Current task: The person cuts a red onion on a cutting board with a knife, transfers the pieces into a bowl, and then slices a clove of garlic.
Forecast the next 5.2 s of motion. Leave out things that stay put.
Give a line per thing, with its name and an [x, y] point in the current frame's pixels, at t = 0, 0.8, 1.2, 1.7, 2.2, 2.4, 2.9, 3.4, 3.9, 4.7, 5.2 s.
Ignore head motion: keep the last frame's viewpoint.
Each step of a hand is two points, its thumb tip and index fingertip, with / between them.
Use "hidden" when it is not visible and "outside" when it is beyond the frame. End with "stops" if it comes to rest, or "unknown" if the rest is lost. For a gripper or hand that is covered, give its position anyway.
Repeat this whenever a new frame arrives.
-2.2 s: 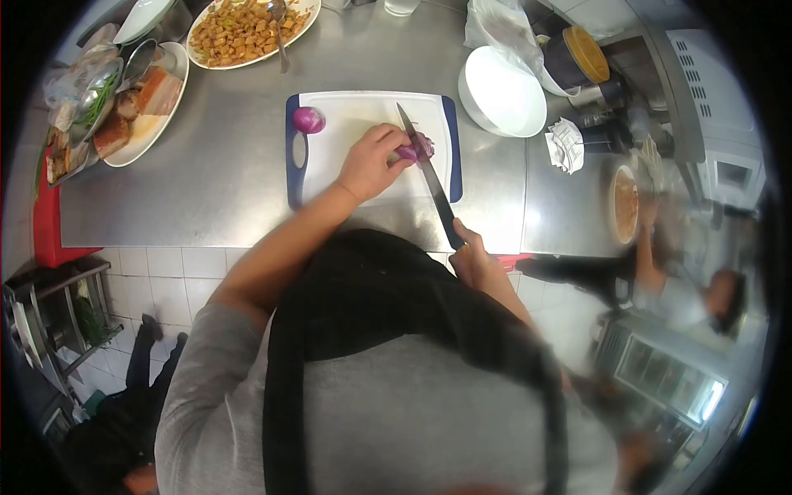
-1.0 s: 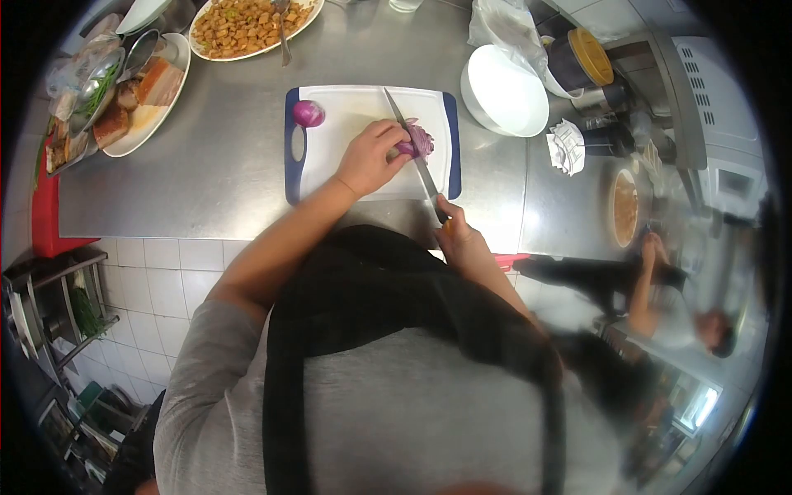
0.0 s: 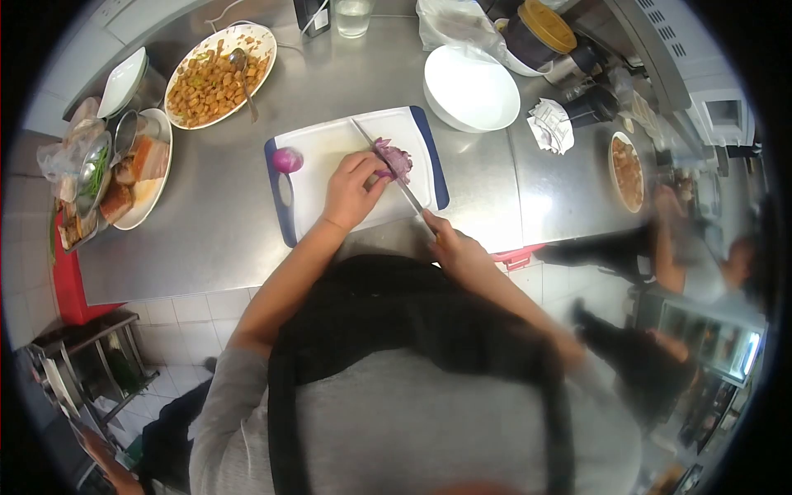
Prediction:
right hand: [432, 249]/[429, 216] [431, 249]/[426, 213] [439, 248]/[435, 210] [426, 242]/[422, 209] [446, 262]/[440, 222] [446, 264]/[441, 225] [436, 243]/[431, 207] [448, 257]/[441, 221] [436, 236]/[431, 200] [433, 241]/[427, 208] [449, 249]/[442, 215]

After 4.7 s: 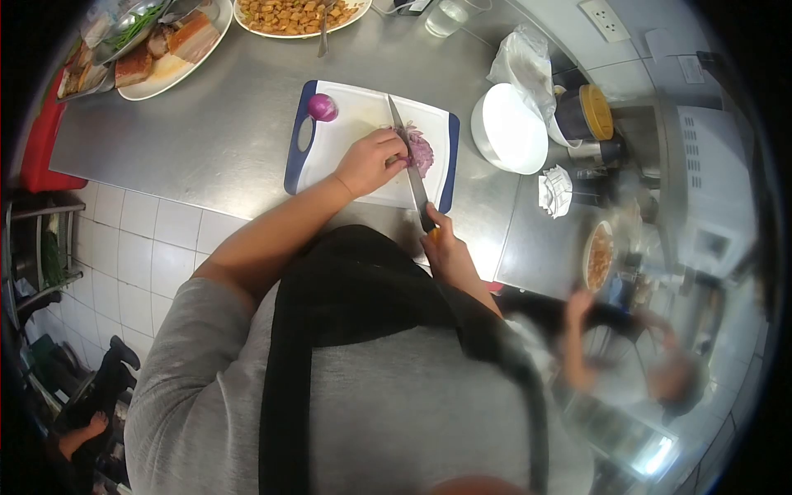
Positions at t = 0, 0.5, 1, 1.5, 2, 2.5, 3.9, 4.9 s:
large knife with yellow handle: [416, 181] [426, 191] [414, 180] [426, 192] [415, 184] [429, 194] [457, 230] [454, 206]
left hand: [402, 163]/[400, 156] [403, 162]/[400, 155] [401, 162]/[398, 156] [401, 160]/[398, 155] [400, 161]/[399, 159] [399, 162]/[401, 156] [403, 190]/[438, 174] [409, 171]/[412, 107]
right hand: [426, 243]/[432, 211] [441, 256]/[447, 222] [423, 238]/[429, 207] [439, 256]/[445, 223] [425, 241]/[431, 208] [436, 254]/[443, 221] [463, 280]/[481, 256] [465, 242]/[459, 229]

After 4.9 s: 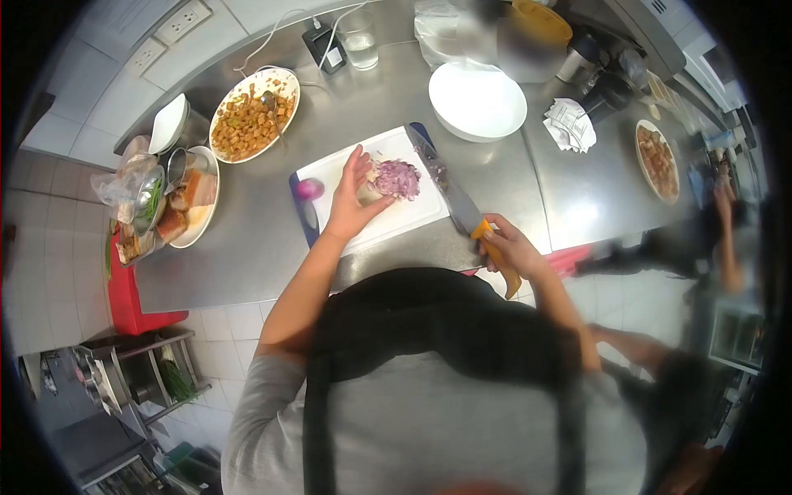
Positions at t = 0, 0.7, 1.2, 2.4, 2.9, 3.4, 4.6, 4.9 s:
large knife with yellow handle: [458, 204] [450, 208] [433, 212] [450, 169] [512, 116] [535, 128] [540, 167] [594, 224]
red onion half: [396, 179] [397, 180] [400, 169] [409, 100] [484, 117] hidden [490, 115] [490, 115]
left hand: [393, 199]/[362, 149] [382, 176]/[376, 146] [415, 172]/[387, 147] [418, 90]/[406, 81] [478, 90]/[473, 90] [492, 123]/[491, 119] [487, 121]/[512, 101] [486, 112]/[497, 102]
right hand: [485, 231]/[476, 222] [476, 241]/[470, 217] [452, 240]/[449, 215] [459, 197]/[460, 161] [528, 164]/[528, 131] [539, 154]/[544, 126] [550, 190]/[541, 159] [609, 272]/[603, 232]

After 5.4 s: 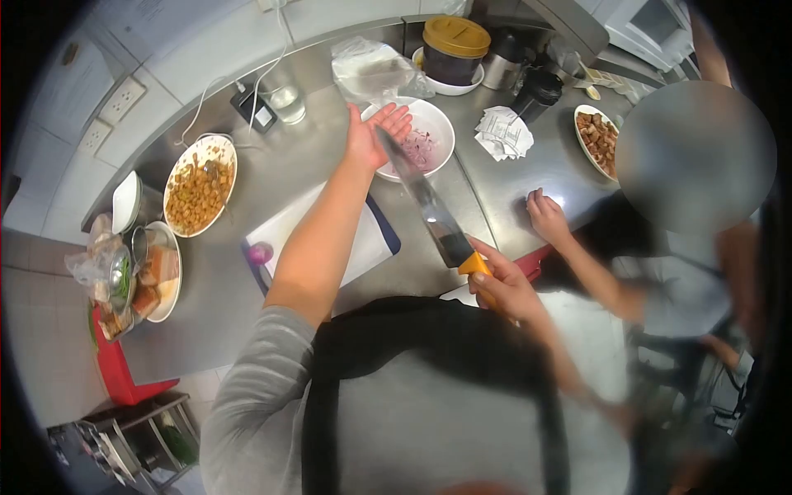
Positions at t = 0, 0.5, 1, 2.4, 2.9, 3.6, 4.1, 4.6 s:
large knife with yellow handle: [442, 223] [440, 209] [442, 208] [466, 268] [447, 263] [457, 244] [437, 256] [379, 258]
left hand: [345, 102]/[394, 105] [335, 99]/[384, 103] [305, 98]/[358, 79] [374, 200]/[375, 188] [395, 194]/[395, 193] [400, 152]/[393, 150] [300, 214]/[290, 186] [261, 255]/[267, 239]
right hand: [475, 277]/[468, 239] [474, 264]/[465, 228] [478, 269]/[469, 231] [496, 311]/[490, 286] [476, 295]/[470, 276] [487, 298]/[483, 269] [469, 310]/[466, 278] [405, 299]/[403, 266]

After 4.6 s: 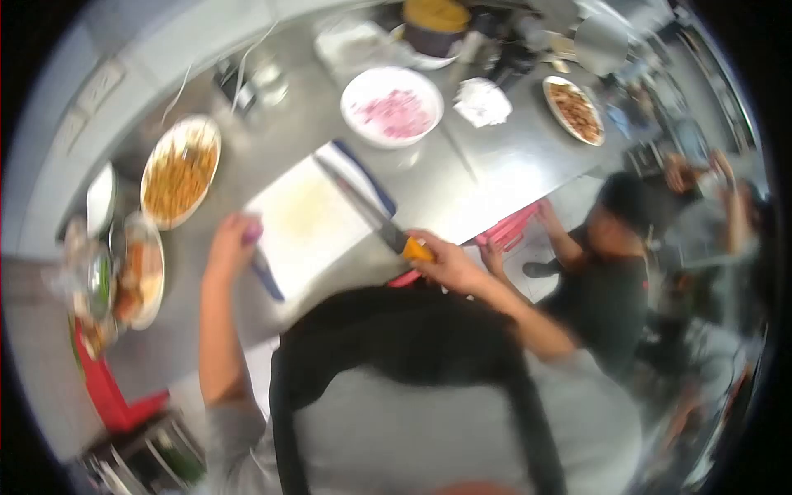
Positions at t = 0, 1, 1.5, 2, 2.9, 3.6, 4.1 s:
large knife with yellow handle: [381, 225] [367, 205] [370, 211] [384, 213] [361, 210] [352, 217] [351, 214]
red onion half: [250, 230] [317, 230] [315, 230] [317, 232] [326, 235] [329, 229] [329, 226]
left hand: [250, 239]/[256, 221] [332, 239]/[308, 200] [321, 226]/[292, 195] [278, 259]/[245, 232] [321, 221]/[330, 171] [320, 235]/[329, 219] [322, 234]/[330, 217]
right hand: [413, 264]/[407, 231] [396, 260]/[389, 231] [394, 259]/[388, 224] [409, 259]/[403, 225] [403, 231]/[381, 204] [391, 230]/[357, 209] [394, 228]/[361, 207]

